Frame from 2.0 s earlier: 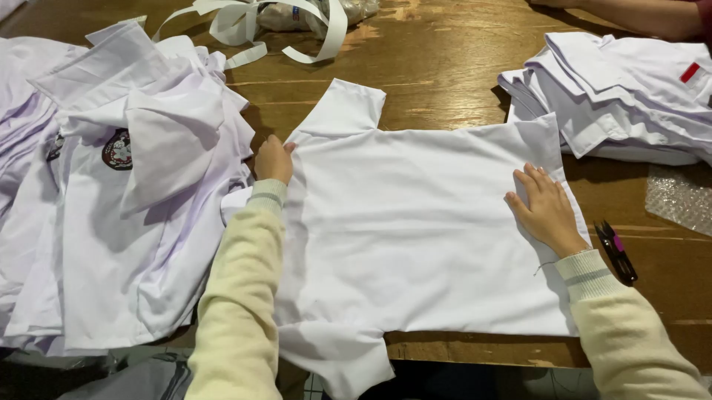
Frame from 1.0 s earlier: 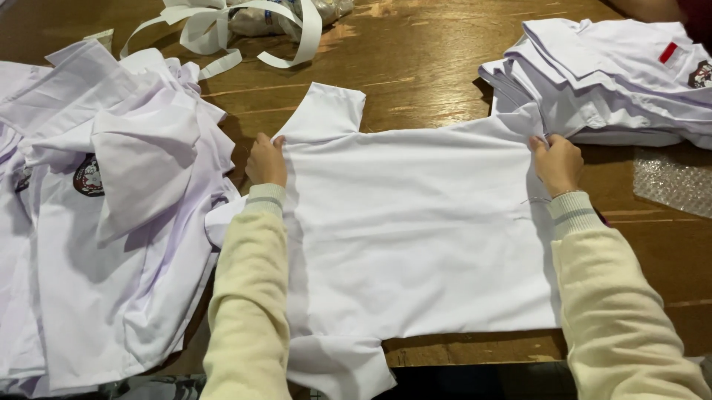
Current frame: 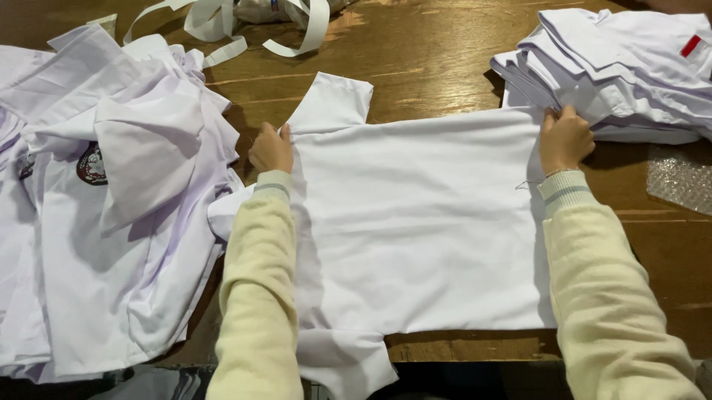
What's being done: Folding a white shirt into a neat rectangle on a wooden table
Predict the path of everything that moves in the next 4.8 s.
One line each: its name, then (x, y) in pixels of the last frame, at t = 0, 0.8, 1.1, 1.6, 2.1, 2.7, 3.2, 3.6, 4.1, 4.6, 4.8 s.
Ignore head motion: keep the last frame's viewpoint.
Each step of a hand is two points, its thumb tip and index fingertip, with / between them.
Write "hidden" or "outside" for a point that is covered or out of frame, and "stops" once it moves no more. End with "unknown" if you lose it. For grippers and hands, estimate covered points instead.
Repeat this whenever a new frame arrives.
left hand: (285, 124)/(274, 136) (267, 284)/(249, 273) (269, 304)/(257, 328) (261, 303)/(252, 316) (312, 328)/(310, 319) (309, 319)/(303, 325) (155, 379)/(191, 391) (336, 391)/(330, 391) (361, 394)/(358, 356) (575, 383)/(597, 353) (560, 313)/(572, 294)
right hand: (549, 110)/(560, 120) (551, 285)/(563, 254) (609, 305)/(629, 317) (610, 308)/(626, 319) (579, 312)/(595, 298) (577, 314)/(588, 301) (577, 312)/(586, 301) (521, 341)/(517, 322) (573, 321)/(573, 298) (596, 251)/(604, 235) (641, 233)/(582, 228)

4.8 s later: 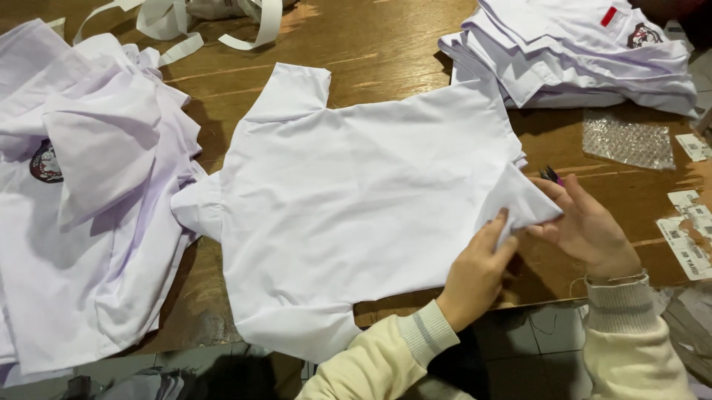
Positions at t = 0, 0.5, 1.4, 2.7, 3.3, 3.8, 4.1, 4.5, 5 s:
white short-sleeved shirt: (367, 200) (360, 201) (378, 201) (373, 202) (373, 208) (373, 210) (375, 211) (374, 184) (375, 181)
left hand: (506, 255)/(514, 236) (466, 219)/(474, 182) (524, 273)/(558, 268) (251, 312)/(235, 317) (217, 329)/(219, 318) (228, 312)/(246, 295) (225, 309)/(242, 297) (223, 233)/(213, 257) (235, 247)/(220, 219)
right hand: (568, 175)/(524, 181) (529, 162)/(494, 169) (512, 142)/(513, 139) (546, 250)/(569, 249) (592, 267)/(565, 258) (578, 254)/(551, 254) (570, 261)/(555, 252) (547, 188)/(542, 194) (543, 184)/(552, 193)

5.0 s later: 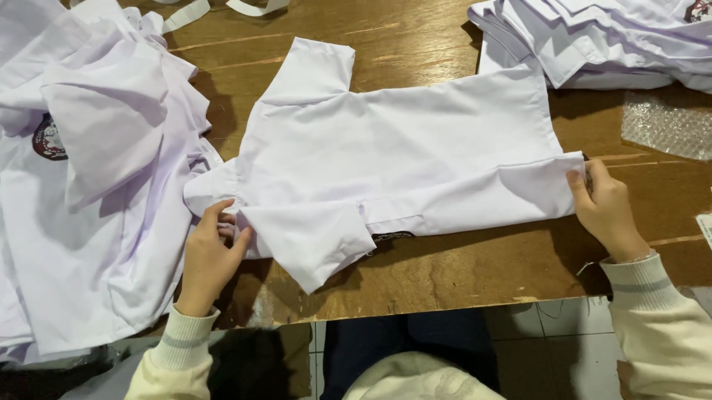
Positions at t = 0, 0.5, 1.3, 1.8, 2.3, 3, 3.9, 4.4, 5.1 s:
left hand: (246, 230)/(231, 201) (241, 184)/(245, 193) (247, 183)/(238, 187) (233, 187)/(226, 167) (406, 205)/(401, 173) (405, 215)/(405, 176) (248, 133)/(236, 120) (300, 210)/(290, 177) (241, 215)/(234, 206)
right hand: (572, 173)/(580, 182) (560, 154)/(568, 158) (557, 152)/(568, 157) (548, 150)/(578, 137) (419, 199)/(426, 166) (498, 178)/(532, 151) (505, 184)/(528, 152) (497, 191)/(513, 156) (549, 190)/(567, 167)

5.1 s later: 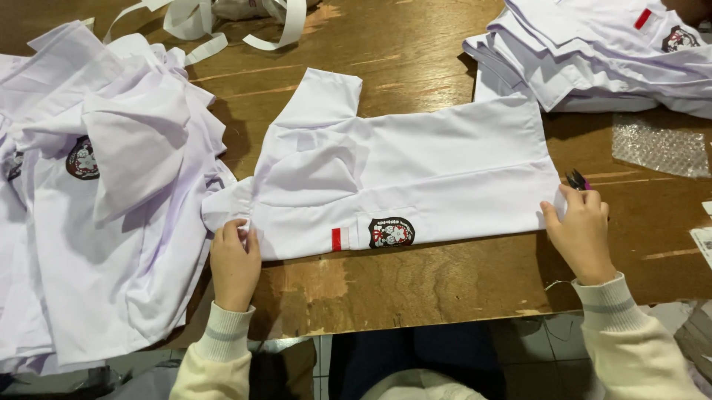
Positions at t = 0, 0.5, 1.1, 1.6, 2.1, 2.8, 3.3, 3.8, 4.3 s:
left hand: (252, 232)/(246, 224) (249, 243)/(243, 252) (241, 253)/(240, 257) (243, 235)/(237, 231) (335, 254)/(326, 217) (303, 156)/(288, 174) (288, 152)/(285, 167) (301, 153)/(291, 155) (291, 147)/(279, 135)
right hand: (545, 206)/(561, 185) (558, 214)/(569, 208) (561, 212)/(568, 214) (527, 205)/(550, 181) (475, 233)/(475, 202) (353, 168)/(352, 154) (347, 157)/(353, 149) (347, 164)/(350, 149) (351, 153)/(362, 133)

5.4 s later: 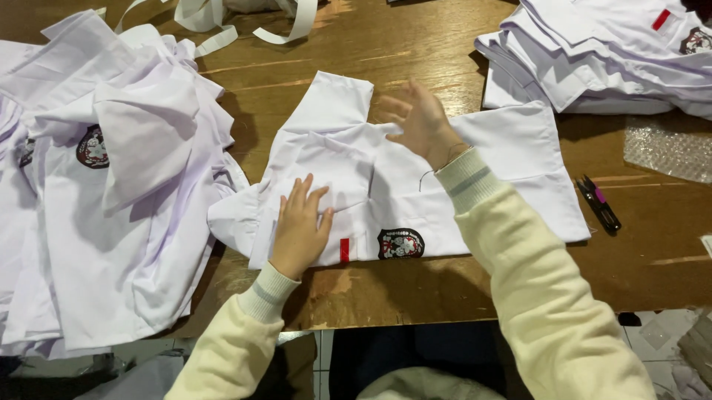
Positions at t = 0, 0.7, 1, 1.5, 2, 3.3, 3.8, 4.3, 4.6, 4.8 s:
left hand: (330, 211)/(327, 191) (353, 246)/(337, 211) (334, 250)/(314, 213) (338, 253)/(314, 212) (282, 202)/(280, 185) (279, 199)/(283, 193) (284, 213)/(281, 195) (284, 217)/(271, 210) (289, 225)/(276, 216) (289, 211)/(278, 204)
right hand: (413, 77)/(403, 86) (420, 241)/(417, 209) (474, 222)/(479, 194) (504, 213)/(530, 186) (493, 199)/(503, 164) (356, 220)/(342, 217) (350, 239)/(347, 231) (342, 259)/(338, 242) (347, 256)/(347, 250) (340, 237)/(332, 221)

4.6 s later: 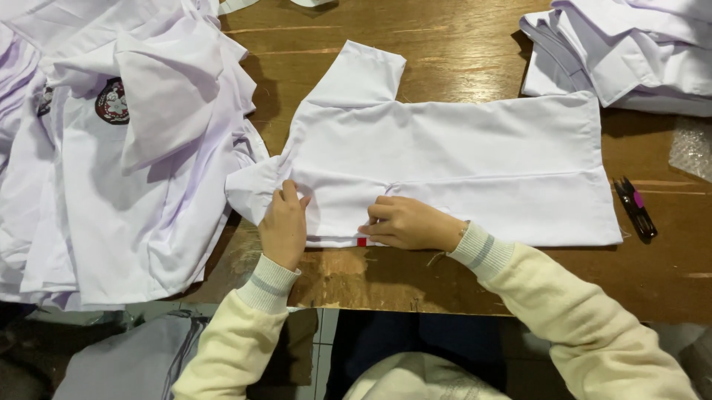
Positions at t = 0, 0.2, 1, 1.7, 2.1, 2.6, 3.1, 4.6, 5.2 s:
left hand: (307, 200)/(294, 191) (308, 186)/(297, 178) (331, 185)/(304, 163) (287, 143)/(286, 144) (296, 117)/(288, 122) (328, 141)/(318, 126) (354, 214)/(341, 184) (302, 103)/(292, 105) (336, 102)/(342, 84)
right hand: (366, 238)/(366, 232) (360, 218)/(353, 201) (355, 232)/(347, 195) (357, 232)/(348, 197) (357, 233)/(348, 197) (356, 232)/(348, 195) (425, 222)/(429, 183) (554, 111)/(566, 118) (583, 95)/(573, 98)

